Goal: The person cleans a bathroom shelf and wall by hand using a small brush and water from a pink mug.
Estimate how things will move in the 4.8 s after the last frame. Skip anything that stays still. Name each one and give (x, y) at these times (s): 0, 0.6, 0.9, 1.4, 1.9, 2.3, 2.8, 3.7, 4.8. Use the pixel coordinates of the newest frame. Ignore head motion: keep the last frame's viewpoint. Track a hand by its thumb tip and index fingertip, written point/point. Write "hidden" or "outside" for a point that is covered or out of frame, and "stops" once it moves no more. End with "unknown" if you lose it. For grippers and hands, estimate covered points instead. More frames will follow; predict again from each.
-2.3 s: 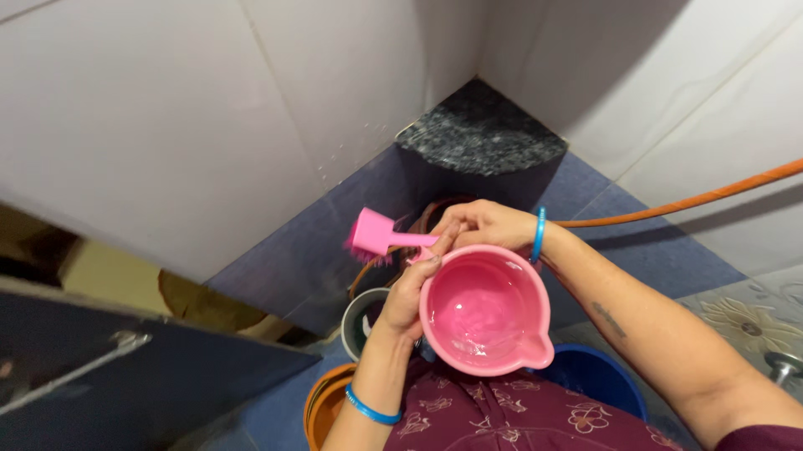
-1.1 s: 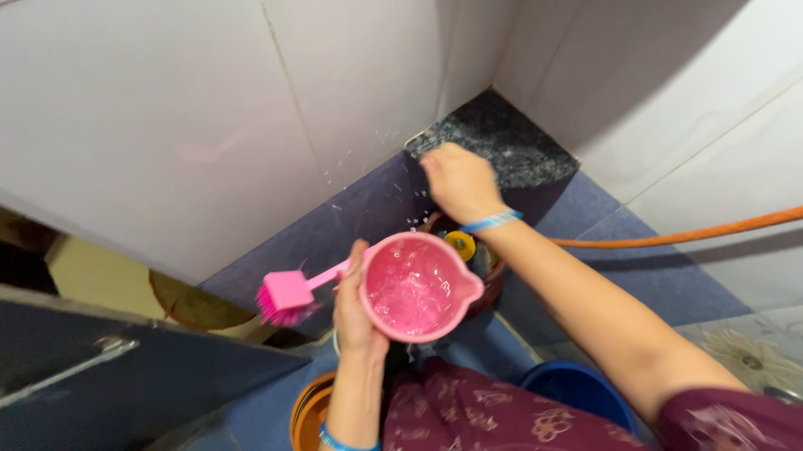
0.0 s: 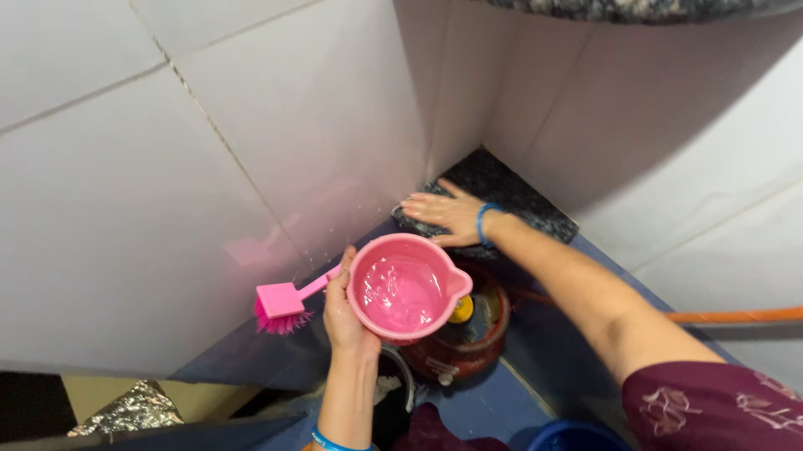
pink plastic mug: (403, 287) (399, 275) (406, 278) (454, 327) (464, 292) (394, 290) (403, 283) (400, 291) (420, 271)
pink scrub brush: (309, 291) (304, 279) (309, 276) (365, 301) (365, 282) (295, 300) (310, 293) (304, 291) (324, 272)
left hand: (343, 272)/(351, 249) (342, 263)/(349, 239) (347, 262)/(355, 235) (407, 297)/(416, 273) (399, 268)/(413, 247) (337, 277)/(345, 253) (342, 276)/(350, 252) (342, 275)/(354, 253) (364, 259)/(368, 235)
right hand: (434, 243)/(410, 213) (471, 201)/(493, 174) (552, 258)/(566, 256) (488, 332)/(479, 326) (459, 233)/(474, 249) (402, 219)/(417, 183) (415, 231)/(404, 215) (530, 250)/(541, 251) (430, 224)/(417, 194)

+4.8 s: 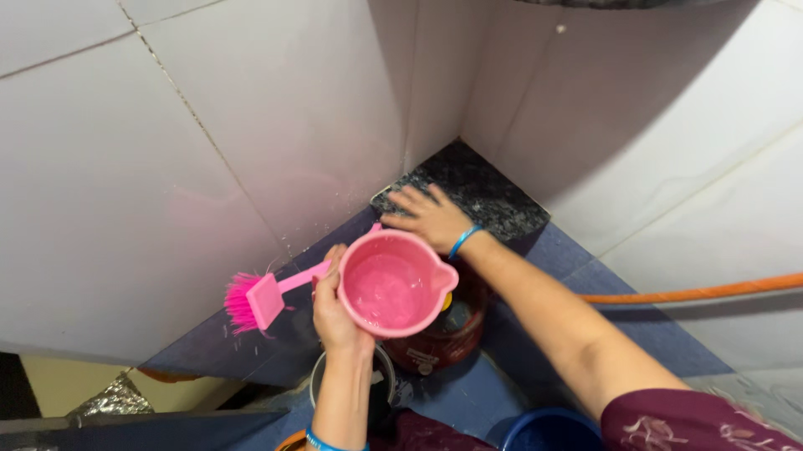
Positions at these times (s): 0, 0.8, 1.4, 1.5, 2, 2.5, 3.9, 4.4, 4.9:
pink plastic mug: (391, 283) (391, 273) (391, 275) (389, 277) (363, 284) (349, 292) (338, 336) (343, 332) (357, 326)
pink scrub brush: (292, 282) (294, 278) (292, 275) (288, 274) (262, 285) (249, 293) (232, 348) (235, 330) (247, 322)
left hand: (334, 269)/(340, 245) (332, 265)/(338, 242) (334, 263)/(341, 244) (329, 267)/(338, 247) (303, 273)/(313, 253) (291, 282)/(300, 260) (277, 328)/(286, 305) (282, 316)/(293, 289) (293, 311)/(307, 287)
right hand: (405, 236)/(394, 206) (402, 215)/(402, 171) (513, 223)/(542, 203) (495, 226)/(524, 201) (480, 214)/(470, 194) (424, 224)/(436, 189) (422, 188)/(412, 181) (388, 217)/(405, 180) (498, 248)/(528, 236)

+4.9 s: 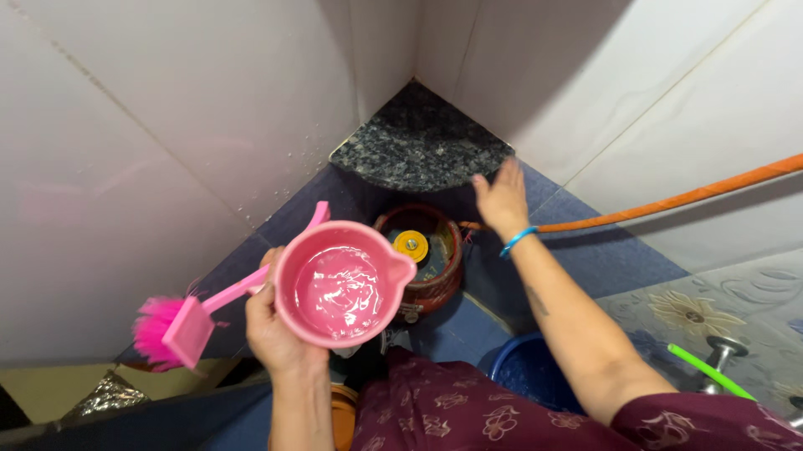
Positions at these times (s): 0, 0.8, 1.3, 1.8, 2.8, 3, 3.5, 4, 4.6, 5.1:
pink plastic mug: (340, 283) (438, 302) (439, 262) (403, 238) (357, 254) (333, 267) (310, 283) (330, 253) (305, 238) (317, 205)
pink scrub brush: (222, 298) (330, 285) (322, 250) (286, 238) (235, 274) (211, 296) (187, 316) (210, 294) (171, 285) (147, 225)
red soap dish with orange soap: hidden hidden hidden hidden (518, 43) (506, 126) (454, 119) (475, 133) stops
left hand: (269, 279)/(280, 253) (376, 276)/(383, 255) (366, 228)/(378, 211) (331, 220)/(341, 202) (275, 245)/(288, 231) (254, 259)/(266, 238) (231, 281)/(245, 257) (219, 231)/(235, 208) (214, 217)/(228, 193) (202, 188)/(218, 158)
right hand: (477, 183)/(506, 166) (397, 312)/(398, 295) (418, 243)/(415, 226) unknown

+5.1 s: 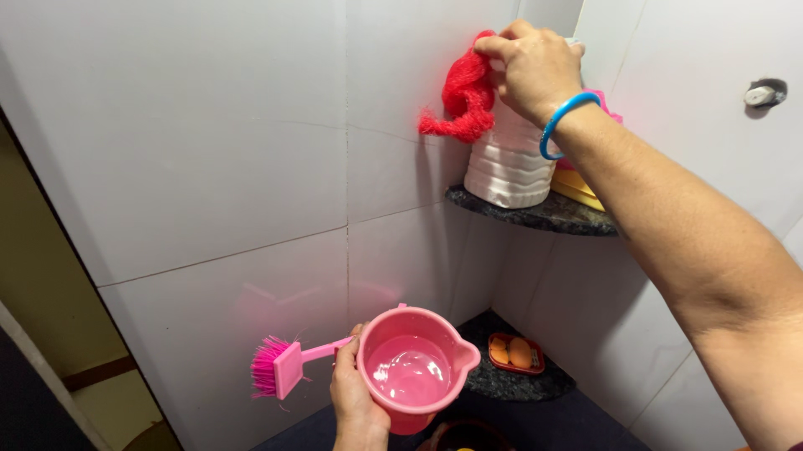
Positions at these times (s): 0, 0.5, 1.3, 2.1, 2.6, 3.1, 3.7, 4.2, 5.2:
pink plastic mug: (412, 365) (371, 423) (335, 448) outside outside outside outside outside outside
pink scrub brush: (315, 353) (275, 426) outside outside outside outside outside (280, 434) outside
white soap dish with blue soap: (527, 56) (531, 219) (461, 340) (468, 367) stops
red mesh scrubber: (467, 90) (483, 233) (442, 327) (479, 303) (486, 332) stops
left hand: (353, 338)/(364, 324) (313, 405)/(326, 389) (279, 441)/(292, 423) (288, 445)/(301, 428) outside/(292, 446) outside outside outside outside
right hand: (494, 75)/(482, 49) (532, 262)/(513, 238) (468, 312)/(468, 304) (486, 318)/(486, 303) (442, 331)/(448, 338) outside outside outside outside

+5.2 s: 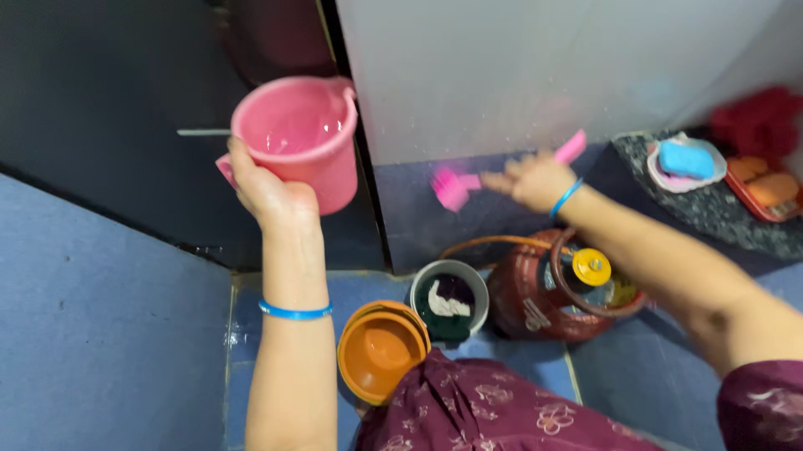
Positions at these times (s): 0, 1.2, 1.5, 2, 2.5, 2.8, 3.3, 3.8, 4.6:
pink plastic mug: (299, 140) (325, 156) (317, 206) (316, 199) (331, 194) (378, 86) (363, 146) (333, 202) (450, 233)
pink scrub brush: (489, 180) (475, 156) (451, 44) (461, 107) (458, 173) (487, 99) (499, 161) (540, 174) (566, 225)
left hand: (231, 138)/(241, 129) (296, 166)/(293, 140) (315, 227)/(228, 195) (335, 215)/(233, 176) (360, 203)/(274, 156) (435, 69)/(287, 23) (372, 129)/(331, 100) (337, 194)/(283, 161) (439, 233)/(411, 186)
right hand: (514, 174)/(485, 166) (510, 166)/(468, 151) (493, 119)/(452, 103) (494, 136)/(451, 122) (491, 167)/(448, 153) (502, 141)/(469, 123) (519, 178)/(497, 148) (527, 171)/(561, 146) (558, 247)/(575, 226)

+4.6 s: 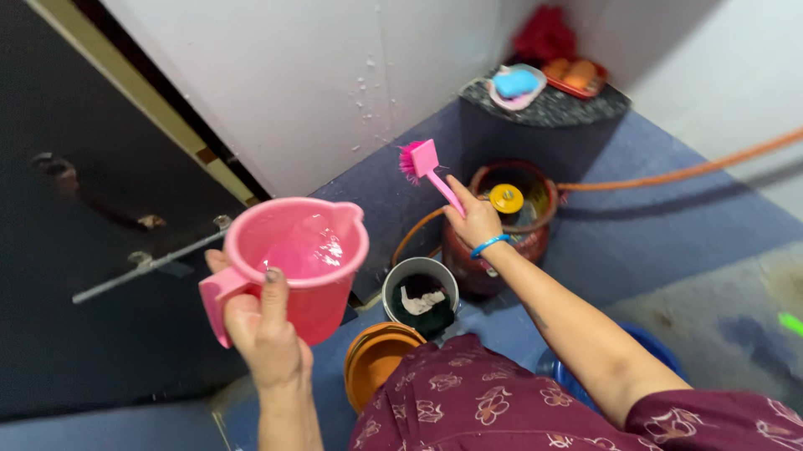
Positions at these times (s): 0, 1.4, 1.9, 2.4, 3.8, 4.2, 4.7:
pink plastic mug: (297, 263) (630, 335) (584, 335) (417, 311) (130, 158) (127, 80) (188, 47)
pink scrub brush: (442, 187) (724, 353) (737, 336) (527, 291) (382, 156) (407, 132) (399, 159)
left hand: (277, 272)/(241, 241) (618, 324)/(601, 280) (566, 329)/(531, 280) (403, 334)/(355, 284) (205, 111)/outside outside outside
right hand: (446, 208)/(449, 183) (743, 372)/(755, 367) (723, 359)/(744, 368) (531, 317)/(532, 290) (427, 133)/(392, 137) (448, 127)/(416, 127) (446, 154)/(406, 143)

